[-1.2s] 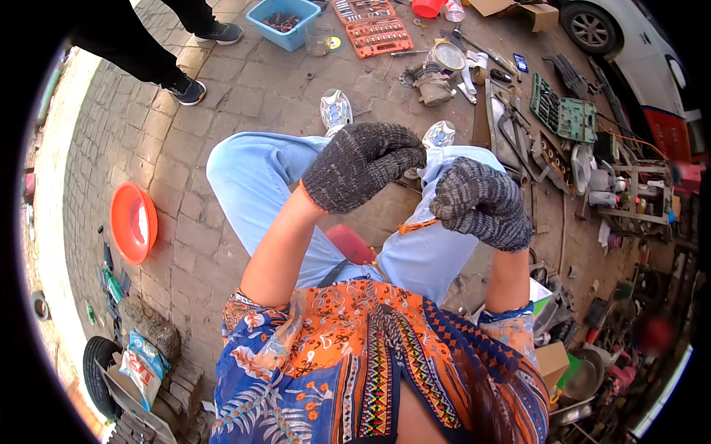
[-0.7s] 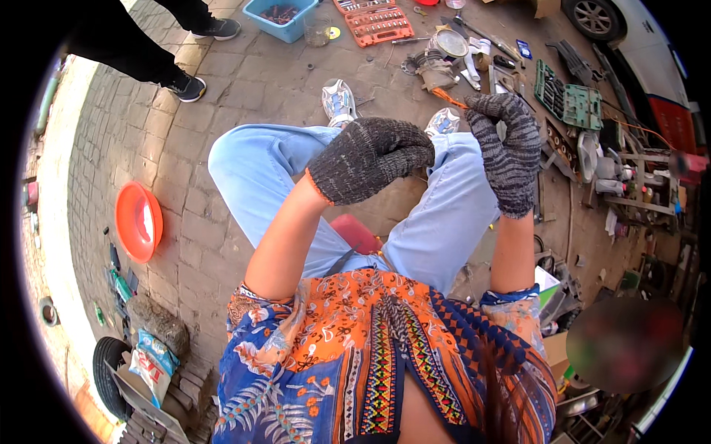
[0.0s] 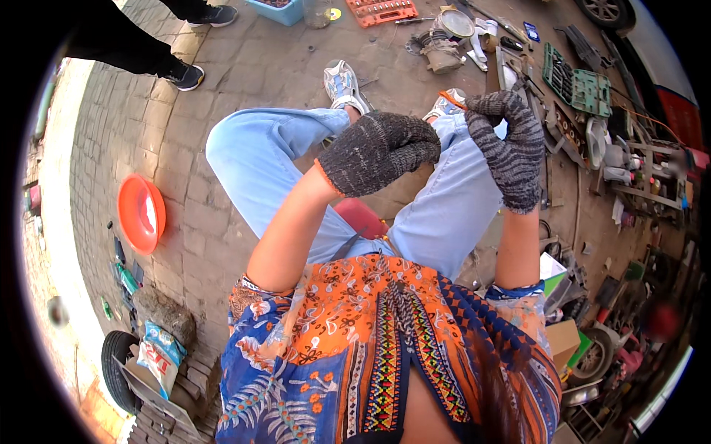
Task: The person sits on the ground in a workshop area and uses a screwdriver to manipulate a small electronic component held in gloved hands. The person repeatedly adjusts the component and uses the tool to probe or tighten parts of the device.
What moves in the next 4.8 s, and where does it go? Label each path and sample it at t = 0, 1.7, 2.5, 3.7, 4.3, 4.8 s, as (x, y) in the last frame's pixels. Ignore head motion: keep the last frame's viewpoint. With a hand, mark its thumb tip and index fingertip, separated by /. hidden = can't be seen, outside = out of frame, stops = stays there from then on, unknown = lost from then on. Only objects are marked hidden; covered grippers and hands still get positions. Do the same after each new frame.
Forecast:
copper wire bundle: (454, 101) (467, 98) (426, 194) (423, 194) (470, 198) (451, 102)
left hand: (423, 150)/(430, 143) (413, 167)/(419, 158) (407, 135)/(417, 127) (415, 151)/(426, 135) (404, 136)/(413, 114) (402, 130)/(410, 100)
right hand: (475, 128)/(480, 114) (490, 130)/(494, 113) (467, 171)/(469, 156) (458, 171)/(456, 155) (481, 176)/(477, 151) (468, 121)/(470, 109)

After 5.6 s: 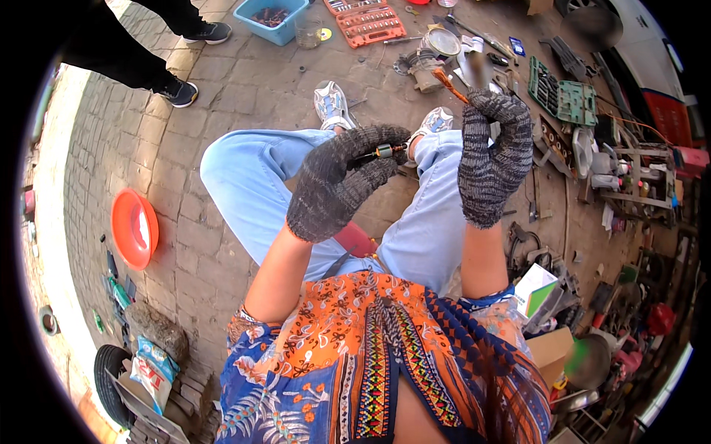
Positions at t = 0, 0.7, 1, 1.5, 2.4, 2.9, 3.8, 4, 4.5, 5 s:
copper wire bundle: (451, 87) (434, 100) (417, 129) (430, 97) (413, 104) (448, 96) (408, 121) (426, 114) (420, 119) (441, 107)
small motor armature: (384, 151) (386, 148) (375, 135) (383, 138) (385, 148) (374, 143) hidden hidden hidden hidden
left hand: (387, 167)/(399, 136) (375, 163)/(388, 135) (368, 150)/(383, 120) (377, 151)/(390, 121) (383, 161)/(390, 124) (376, 156)/(375, 123) (372, 145)/(375, 125) (375, 150)/(374, 127) (402, 167)/(390, 120) (365, 150)/(360, 135)
right hand: (466, 112)/(478, 100) (456, 124)/(465, 112) (447, 142)/(445, 130) (443, 123)/(452, 109) (447, 129)/(440, 106) (460, 124)/(449, 111) (438, 142)/(438, 123) (443, 142)/(445, 123) (435, 148)/(434, 131) (451, 138)/(452, 126)

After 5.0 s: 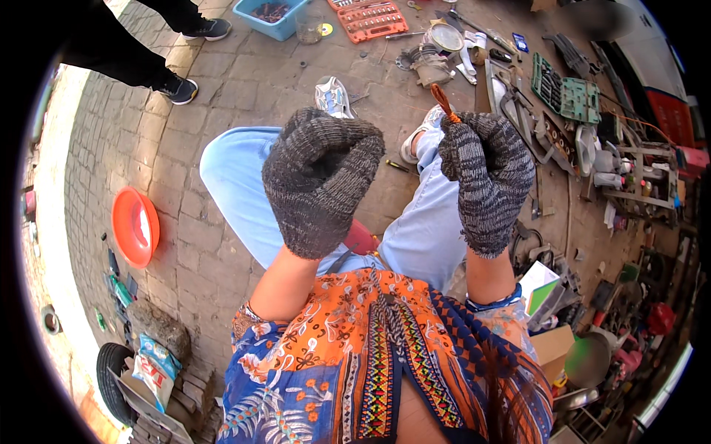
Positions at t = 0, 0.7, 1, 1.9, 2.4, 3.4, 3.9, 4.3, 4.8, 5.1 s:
copper wire bundle: (446, 104) (441, 114) (425, 116) (415, 130) (409, 137) (417, 158) (411, 154) (426, 132) (410, 152) (421, 154)
small motor armature: hidden hidden hidden hidden hidden hidden hidden (375, 182) (388, 175) (400, 179)
left hand: (368, 149)/(363, 133) (386, 132)/(387, 107) (380, 144)/(380, 125) (391, 159)/(393, 134) (397, 190)/(393, 164) (383, 159)/(391, 135) (393, 172)/(400, 140) (329, 127)/(390, 126) (315, 139)/(384, 119) (386, 185)/(384, 120)
right hand: (456, 136)/(456, 124) (453, 144)/(459, 132) (448, 146)/(451, 127) (441, 169)/(425, 147) (430, 164)/(436, 144) (414, 199)/(455, 107) (423, 169)/(420, 143) (450, 149)/(441, 131) (391, 200)/(421, 167) (404, 200)/(435, 163)

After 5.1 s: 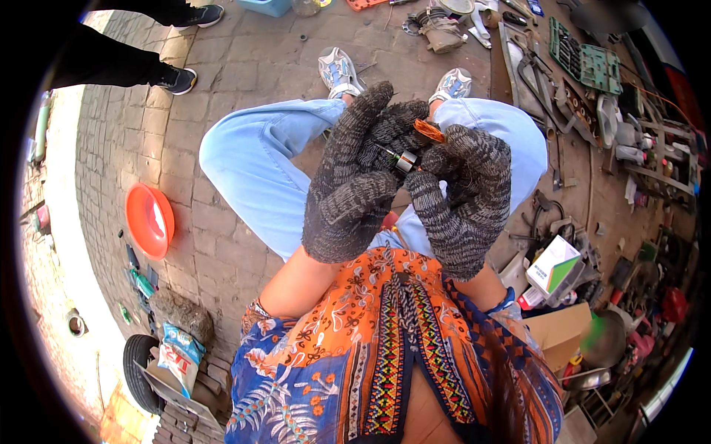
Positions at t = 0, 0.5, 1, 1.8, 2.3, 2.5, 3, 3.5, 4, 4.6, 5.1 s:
copper wire bundle: (430, 131) (448, 147) (412, 149) (343, 85) (361, 72) (346, 91) (365, 130) (377, 127) (371, 116) (392, 128) (379, 124)
small motor armature: (407, 162) (425, 178) (428, 193) (370, 103) (394, 101) (394, 128) (415, 178) (432, 176) (426, 163) (435, 175) (432, 163)
yellow and black screwdriver: (417, 135) (417, 135) (417, 135) (418, 166) (420, 140) (464, 158) (474, 226) (486, 218) (487, 213) (492, 206) (495, 191)
left hand: (388, 174)/(385, 94) (426, 204)/(422, 158) (424, 203)/(429, 164) (374, 117)/(365, 94) (396, 128)/(378, 87) (396, 154)/(378, 106) (412, 203)/(408, 150) (428, 191)/(430, 142) (422, 184)/(425, 134) (423, 190)/(432, 146) (422, 177)/(429, 141)
right hand: (413, 184)/(446, 142) (430, 187)/(465, 146) (445, 173)/(440, 148) (419, 156)/(409, 163) (413, 143)/(403, 147) (457, 158)/(445, 154) (465, 231)/(468, 200) (472, 231)/(485, 192) (474, 228)/(488, 187) (479, 218)/(500, 181) (489, 200)/(503, 179)

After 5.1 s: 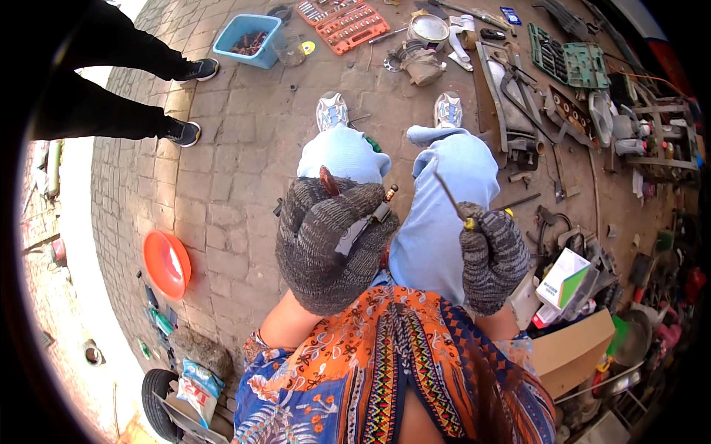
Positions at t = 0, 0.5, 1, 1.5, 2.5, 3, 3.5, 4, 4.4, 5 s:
copper wire bundle: (330, 184) (333, 172) (341, 181) (355, 182) (349, 169) (368, 170) (381, 178) (394, 181) (364, 175) (400, 170)
small motor armature: (381, 211) (377, 212) (392, 220) (401, 219) (416, 201) (413, 204) (404, 217) (412, 226) (441, 188) (415, 169)
yellow and black screwdriver: (468, 222) (462, 165) (428, 167) (379, 171) stops
left hand: (379, 223)/(371, 193) (386, 234)/(369, 191) (385, 235)/(376, 202) (402, 243)/(394, 204) (369, 211)/(374, 189) (407, 223)/(401, 186) (406, 228)/(399, 200) (407, 231)/(404, 206) (388, 234)/(401, 187) (418, 221)/(418, 202)
right hand: (459, 232)/(468, 211) (463, 180)/(472, 161) (435, 216)/(444, 188) (415, 220)/(433, 204) (427, 200)/(419, 181) (430, 210)/(417, 181) (439, 209)/(441, 180) (450, 212)/(440, 186) (459, 192)/(465, 155) (450, 182)/(439, 152)

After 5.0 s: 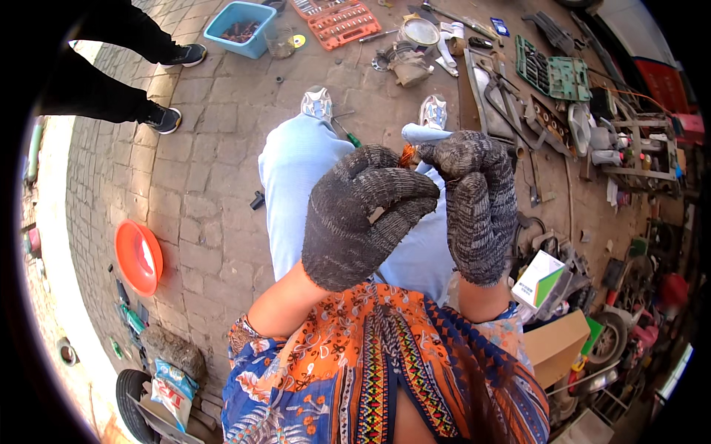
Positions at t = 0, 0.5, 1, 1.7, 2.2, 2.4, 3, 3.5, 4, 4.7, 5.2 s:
copper wire bundle: (407, 158) (391, 131) (418, 179) (409, 190) (422, 187) (422, 191) (410, 168) (426, 157) (415, 160) stops
left hand: (421, 208)/(423, 189) (397, 192)/(409, 157) (392, 204)/(399, 128) (392, 210)/(398, 148) (405, 238)/(408, 152) (406, 223)/(409, 164) (380, 189)/(379, 128) (381, 195)/(398, 165) (378, 180)/(383, 158) stops
right hand: (453, 172)/(444, 144) (443, 179)/(446, 164) (447, 166)/(442, 150) (427, 189)/(430, 170) (449, 174)/(463, 162) (445, 185)/(466, 166) (441, 202)/(441, 188) (424, 199)/(416, 193) (413, 215)/(414, 202) (412, 205)/(409, 186) (416, 199)/(414, 184)

